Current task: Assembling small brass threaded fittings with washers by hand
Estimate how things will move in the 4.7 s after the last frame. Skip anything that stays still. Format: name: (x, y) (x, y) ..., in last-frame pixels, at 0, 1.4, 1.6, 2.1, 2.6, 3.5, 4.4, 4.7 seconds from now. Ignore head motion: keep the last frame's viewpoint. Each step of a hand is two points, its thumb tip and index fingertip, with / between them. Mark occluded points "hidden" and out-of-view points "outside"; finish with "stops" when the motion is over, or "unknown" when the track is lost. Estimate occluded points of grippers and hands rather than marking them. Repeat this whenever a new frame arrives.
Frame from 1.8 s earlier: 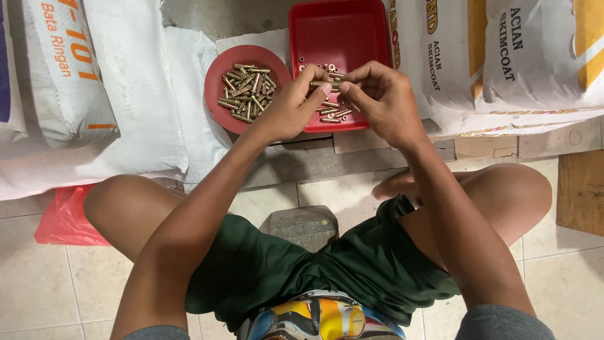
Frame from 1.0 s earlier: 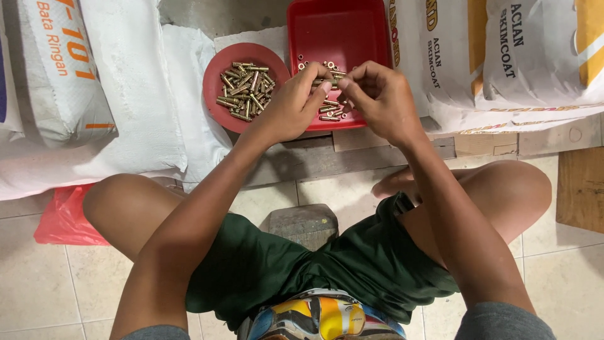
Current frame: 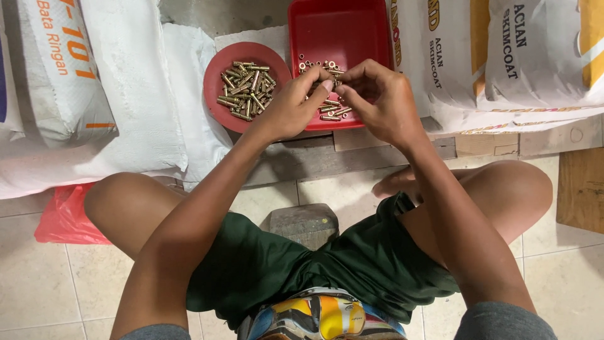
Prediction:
brass threaded fitting: (329, 83) (329, 79) (330, 79) (334, 84) (332, 87) (330, 91) (316, 89) (329, 93)
left hand: (331, 83)/(336, 90) (336, 81)/(341, 79) (335, 85)/(338, 78) (333, 80)/(341, 84) (338, 96)/(341, 80) (338, 98)/(335, 86) (329, 87)/(326, 85) (327, 97)/(331, 111)

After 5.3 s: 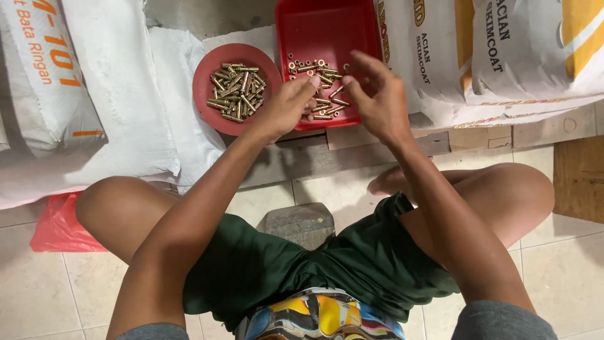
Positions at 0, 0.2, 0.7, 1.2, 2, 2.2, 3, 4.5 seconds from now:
brass threaded fitting: (319, 93) (321, 94) (323, 93) (316, 86) (309, 92) (316, 95) (344, 76) hidden
left hand: (315, 82)/(323, 91) (323, 79)/(327, 95) (320, 83)/(323, 98) (317, 85)/(321, 89) (310, 68)/(304, 88) (317, 73)/(315, 87) (327, 71)/(325, 64) (236, 120)/(236, 114)
right hand: (345, 82)/(350, 54) (323, 102)/(318, 80) (315, 103)/(318, 91) (323, 95)/(322, 90) (331, 82)/(325, 70) (322, 95)/(318, 87) (365, 77)/(363, 65) (254, 107)/(256, 102)

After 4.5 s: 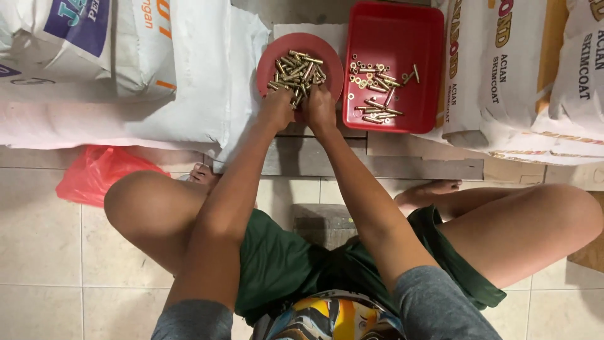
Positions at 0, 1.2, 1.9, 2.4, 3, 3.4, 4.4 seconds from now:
brass threaded fitting: hidden (408, 83) (414, 72) (416, 74) (407, 79) (405, 79) (402, 84)
left hand: (291, 106)/(291, 101) (412, 90)/(425, 65) (404, 64)/(410, 60) (402, 70)/(402, 86) (410, 76)/(407, 90) (409, 80)/(408, 83) (402, 90)/(406, 82)
right hand: (308, 99)/(311, 94) (422, 80)/(418, 86) (433, 75)/(429, 74) (430, 76)/(429, 70) (410, 90)/(415, 76) (414, 85)/(416, 73) (408, 95)/(410, 79)

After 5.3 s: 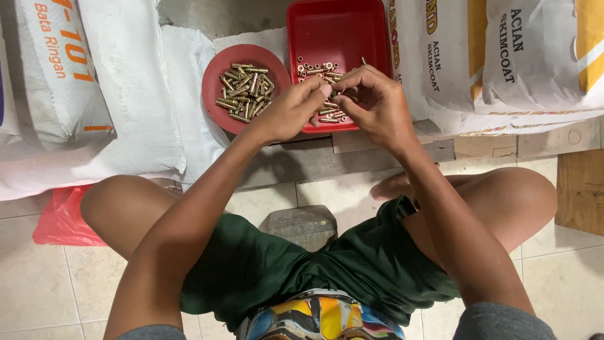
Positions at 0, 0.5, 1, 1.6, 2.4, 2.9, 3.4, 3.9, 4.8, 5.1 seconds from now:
brass threaded fitting: (332, 93) (328, 91) (322, 96) (323, 93) (320, 94) (318, 93) (320, 88) (324, 93) (327, 98) (331, 101)
left hand: (326, 90)/(334, 97) (327, 98)/(327, 85) (316, 90)/(318, 98) (325, 103)/(329, 83) (327, 100)/(327, 88) (327, 98)/(327, 88) (319, 96)/(331, 85) (327, 104)/(329, 87) (325, 98)/(331, 111) (328, 100)/(331, 110)

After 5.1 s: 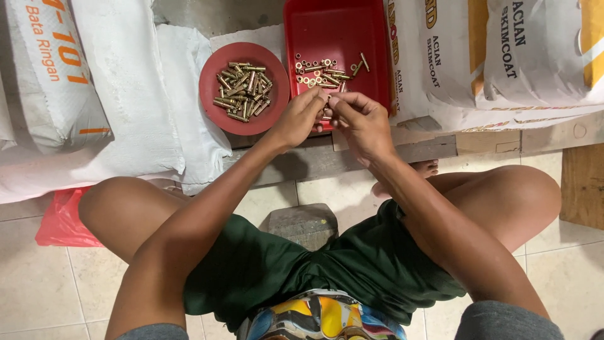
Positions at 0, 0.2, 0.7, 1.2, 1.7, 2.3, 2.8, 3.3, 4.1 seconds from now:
brass threaded fitting: (327, 99) hidden hidden hidden hidden (324, 100) hidden hidden (352, 89)
left hand: (325, 98)/(328, 109) (324, 72)/(326, 88) (324, 85)/(338, 88) (327, 95)/(330, 112) (325, 98)/(335, 97) (330, 105)/(333, 101) (326, 75)/(332, 79) (328, 83)/(333, 86) (334, 91)/(338, 83)
right hand: (331, 102)/(331, 97) (344, 80)/(341, 67) (324, 95)/(321, 75) (322, 108)/(324, 92) (321, 111)/(322, 97) (339, 101)/(342, 100) (326, 99)/(324, 84) (320, 109)/(319, 104) (367, 88)/(361, 92)

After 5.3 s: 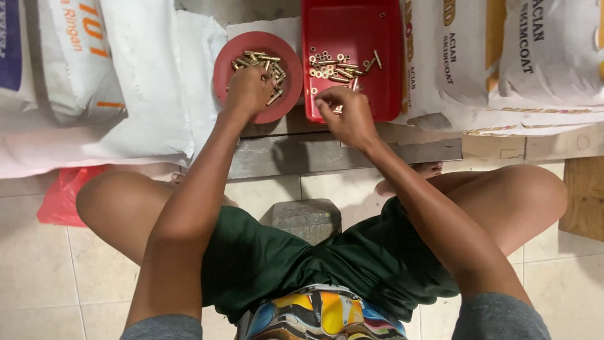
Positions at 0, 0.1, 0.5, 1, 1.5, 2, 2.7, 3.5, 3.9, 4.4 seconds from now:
brass threaded fitting: hidden hidden hidden hidden (302, 69) (343, 75) (351, 77) (341, 78) (331, 79) (330, 82)
left hand: (272, 83)/(269, 82) (264, 94)/(260, 93) (246, 113)/(246, 102) (251, 107)/(249, 104) (296, 70)/(301, 63) (342, 77)/(348, 76) (340, 82)/(337, 93) (330, 75)/(334, 87) (337, 81)/(338, 74) (336, 85)/(334, 81)
right hand: (318, 103)/(315, 96) (305, 115)/(302, 110) (278, 112)/(273, 108) (264, 108)/(260, 104) (309, 64)/(308, 65) (352, 77)/(348, 71) (357, 84)/(354, 80) (345, 86)/(345, 71) (348, 81)/(346, 77) (351, 82)/(350, 69)

